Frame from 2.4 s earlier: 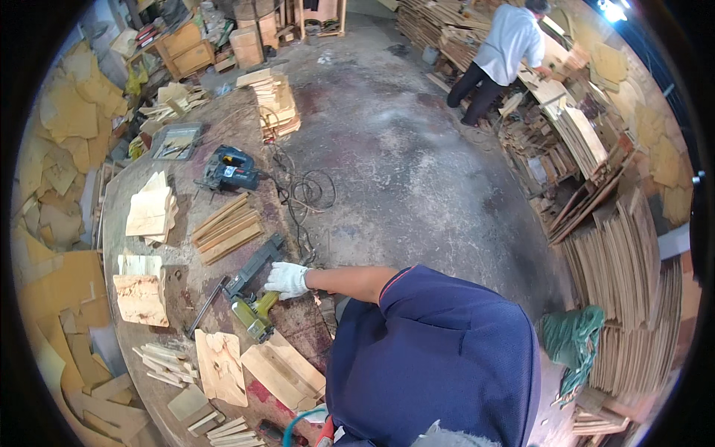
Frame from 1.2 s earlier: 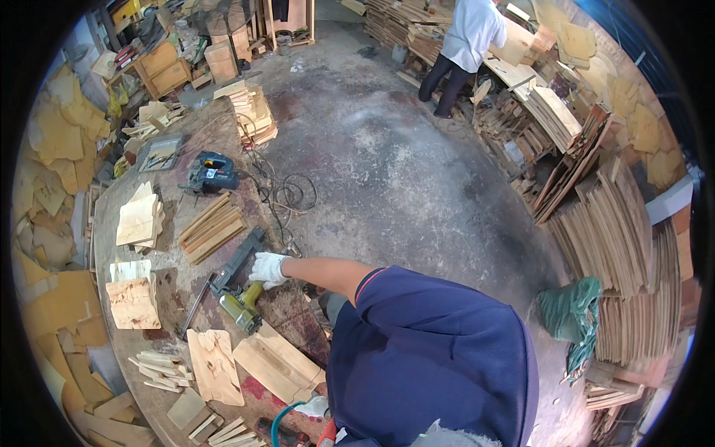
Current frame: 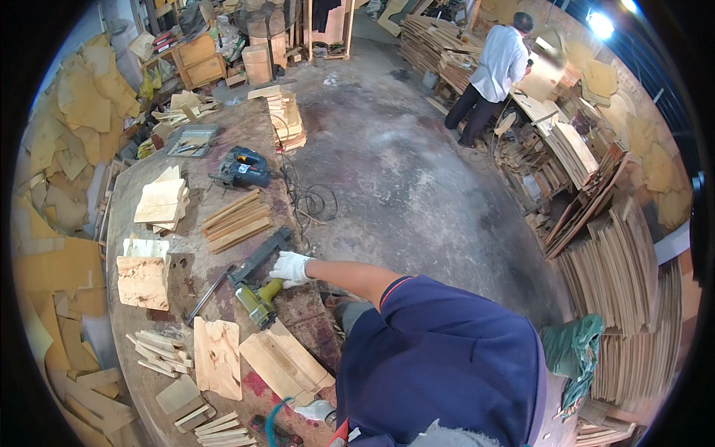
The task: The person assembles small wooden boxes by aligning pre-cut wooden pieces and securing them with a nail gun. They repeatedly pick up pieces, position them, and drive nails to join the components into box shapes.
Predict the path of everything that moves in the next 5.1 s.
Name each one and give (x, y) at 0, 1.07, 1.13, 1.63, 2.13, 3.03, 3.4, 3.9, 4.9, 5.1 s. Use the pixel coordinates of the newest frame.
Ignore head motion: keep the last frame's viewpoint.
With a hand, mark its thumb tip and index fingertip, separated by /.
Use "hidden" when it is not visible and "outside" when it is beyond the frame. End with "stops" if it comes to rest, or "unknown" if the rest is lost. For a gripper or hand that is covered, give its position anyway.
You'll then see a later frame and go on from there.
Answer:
left hand: (274, 382)/(279, 379) (289, 400)/(297, 394) (290, 402)/(298, 397) (322, 398)/(326, 391) (373, 302)/(373, 302) (406, 277)/(409, 282) (402, 279)/(407, 284) (409, 272)/(412, 280) (420, 275)/(413, 277) (422, 277)/(415, 279)
right hand: (286, 288)/(274, 277) (287, 289)/(273, 276) (286, 289)/(271, 276) (327, 314)/(315, 300) (457, 258)/(456, 259) (453, 280)/(452, 280) (444, 286)/(443, 286) (441, 294)/(440, 292) (449, 288)/(449, 289) (451, 286)/(451, 286)

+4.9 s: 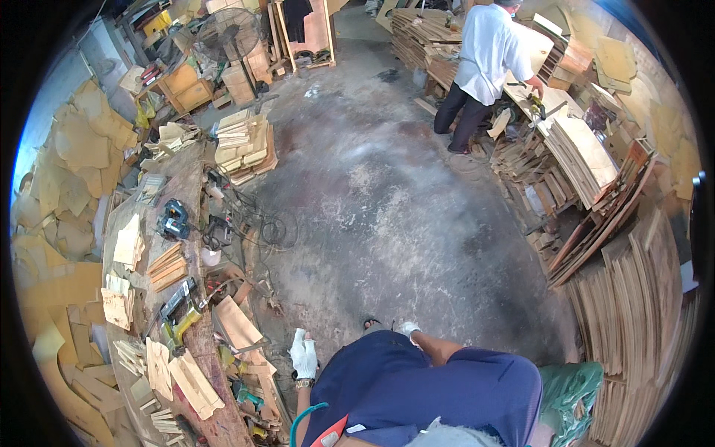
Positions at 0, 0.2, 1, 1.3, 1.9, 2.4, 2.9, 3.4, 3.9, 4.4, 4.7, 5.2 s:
left hand: (307, 335)/(305, 334) (309, 337)/(306, 336) (322, 344)/(320, 343) (308, 342)/(300, 337) (246, 375)/(228, 378) (247, 408)/(237, 424) (234, 399)/(224, 409) (228, 398)/(219, 402) (218, 397)/(211, 398) (221, 407)/(220, 418) (194, 419)/(195, 421) (196, 446)/outside
right hand: (393, 334)/(397, 332) (394, 332)/(398, 330) (395, 334)/(397, 333) (401, 333)/(401, 333) (363, 336)/(367, 335) (266, 331)/(265, 329) (198, 320)/(182, 308) (200, 319)/(180, 306) (184, 304)/(175, 292) (182, 299)/(176, 289) (191, 312)/(180, 305) (193, 306)/(183, 300)

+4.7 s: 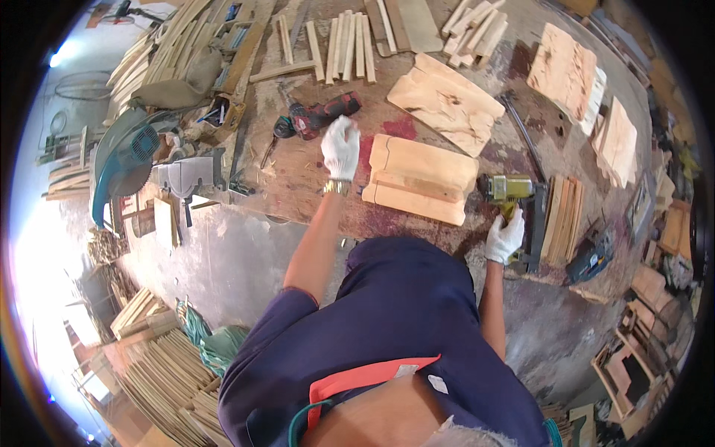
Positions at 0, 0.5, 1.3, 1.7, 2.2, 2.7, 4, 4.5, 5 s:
pale thin wooden strip: (281, 72) (277, 73) (417, 202) (413, 199) stops
left hand: (353, 126)/(349, 125) (308, 67)/(287, 77) (380, 193)/(393, 188) (366, 196)/(366, 179) (367, 193)/(367, 183) (367, 194)/(365, 185) (365, 192)/(363, 182) (382, 182)/(360, 177) (383, 189)/(375, 188)
right hand: (501, 215)/(517, 206) (505, 219)/(519, 208) (463, 211)/(466, 198) (457, 219)/(461, 205) (454, 218)/(459, 207) (453, 216)/(459, 207) (452, 220)/(457, 211) stops

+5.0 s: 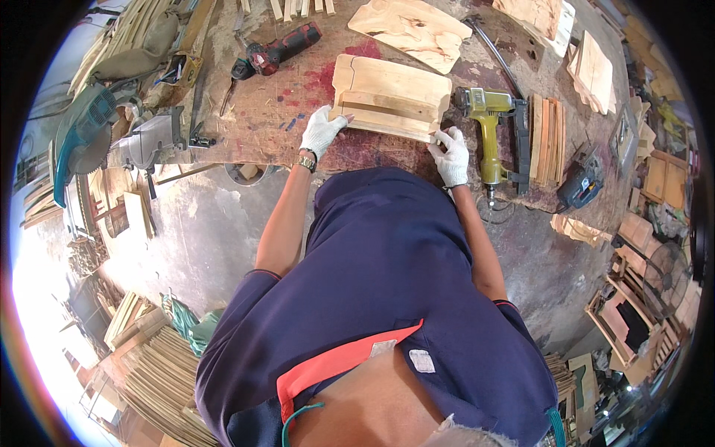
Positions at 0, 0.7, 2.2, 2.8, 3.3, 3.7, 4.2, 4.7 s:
olive-green pneumatic nail gun: (492, 124) (492, 124) (492, 124) (492, 124) (490, 119) (476, 169) (474, 166) (457, 153)
right hand: (431, 145)/(434, 137) (430, 146)/(434, 139) (429, 146)/(434, 137) (437, 143)/(442, 133) (483, 131)/(507, 115) (470, 182)/(471, 172) (463, 181)/(467, 171) (445, 172)/(448, 152)

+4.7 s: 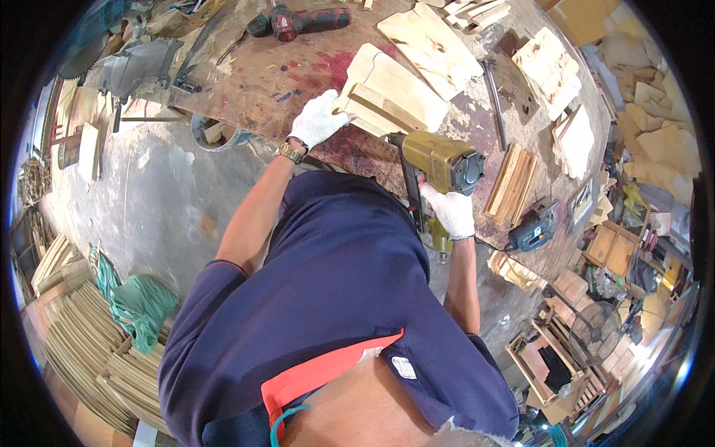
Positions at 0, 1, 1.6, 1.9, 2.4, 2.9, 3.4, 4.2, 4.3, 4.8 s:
olive-green pneumatic nail gun: (438, 173) (470, 171) (456, 151) stops
notched wooden panel with center rib: (392, 96) (348, 92) (336, 110) (353, 107) stops
pale thin wooden strip: (374, 118) (349, 77) (335, 80) (359, 79) stops
brownish thin wooden strip: hidden hidden hidden (503, 171) (349, 127) (345, 136) stops
left hand: (355, 116)/(337, 97) (306, 100)/(305, 80) (400, 97)/(410, 80) (393, 64)/(393, 43) (283, 116)/(277, 107) (290, 129)/(287, 126) (294, 128)/(292, 125) (291, 121)/(287, 122) (294, 119)/(288, 121) (307, 123)/(290, 118)
right hand: (421, 188)/(429, 170) (455, 179)/(477, 164) (475, 160)/(487, 160) (488, 193)/(497, 198) (399, 152)/(405, 135) (398, 145)/(402, 143) (395, 148)/(396, 148) stops

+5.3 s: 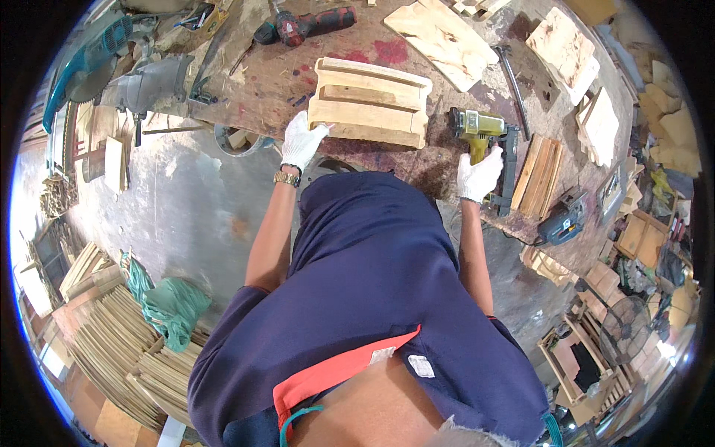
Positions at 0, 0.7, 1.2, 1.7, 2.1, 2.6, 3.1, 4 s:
olive-green pneumatic nail gun: (484, 143) (464, 163) (445, 160) (419, 151) (429, 148) (479, 160) (473, 163) (473, 163)
notched wooden panel with center rib: (370, 103) (371, 97) (371, 96) (373, 90) (368, 90) (329, 91) (345, 93) (373, 90)
brownish thin wooden strip: (365, 132) (365, 129) (363, 129) (351, 124) (354, 127) hidden hidden hidden
dark metal hammer: (514, 89) (514, 89) (514, 89) (514, 89) (514, 89) (514, 89) (512, 89) (416, 109)
left hand: (331, 126)/(316, 125) (342, 124)/(322, 120) (339, 125)/(321, 121) (334, 120)/(316, 115) (330, 114)/(313, 114) (384, 113)/(392, 90) (416, 103)/(406, 79) (328, 104)/(312, 90)
right hand: (471, 153)/(495, 144) (460, 180)/(461, 178) (442, 180)/(442, 161) (419, 176)/(421, 153) (427, 174)/(431, 150) (468, 172)/(487, 147) (519, 128)/(533, 128) (421, 138)/(422, 133)

